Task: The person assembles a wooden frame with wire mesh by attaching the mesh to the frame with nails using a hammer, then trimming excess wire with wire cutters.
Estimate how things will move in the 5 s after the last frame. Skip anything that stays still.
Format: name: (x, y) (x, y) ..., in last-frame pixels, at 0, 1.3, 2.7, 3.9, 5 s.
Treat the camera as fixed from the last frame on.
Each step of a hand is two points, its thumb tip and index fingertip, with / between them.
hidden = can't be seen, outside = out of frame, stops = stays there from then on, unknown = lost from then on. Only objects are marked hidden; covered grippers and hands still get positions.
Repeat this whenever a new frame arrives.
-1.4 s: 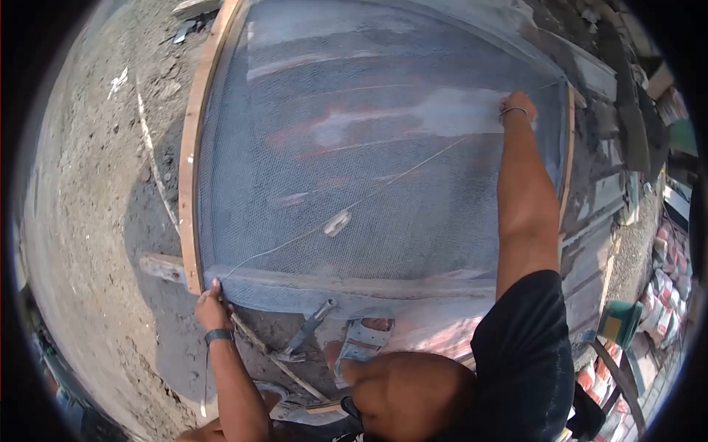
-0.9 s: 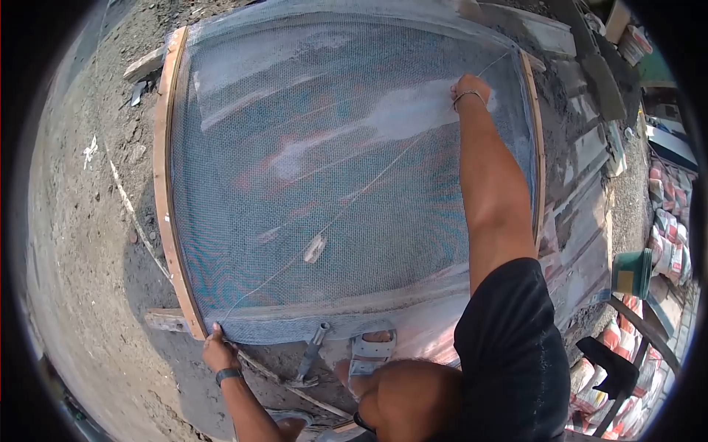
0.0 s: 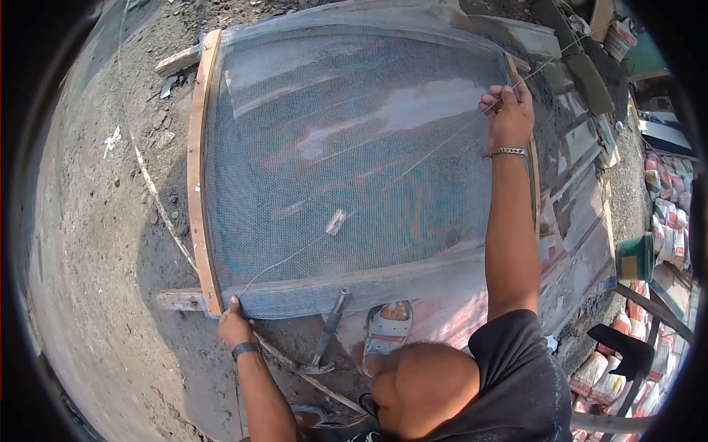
long thin metal wire: (365, 199) (363, 211) (349, 213) hidden (413, 289)
left hand: (231, 297)/(238, 306) (231, 296)/(239, 306) (232, 297)/(241, 307) (245, 314)/(247, 311) (219, 308)/(222, 305)
right hand: (505, 88)/(515, 79) (464, 99)/(473, 93) (454, 91)/(463, 90) (512, 368)/(495, 330) (427, 304)/(431, 291)

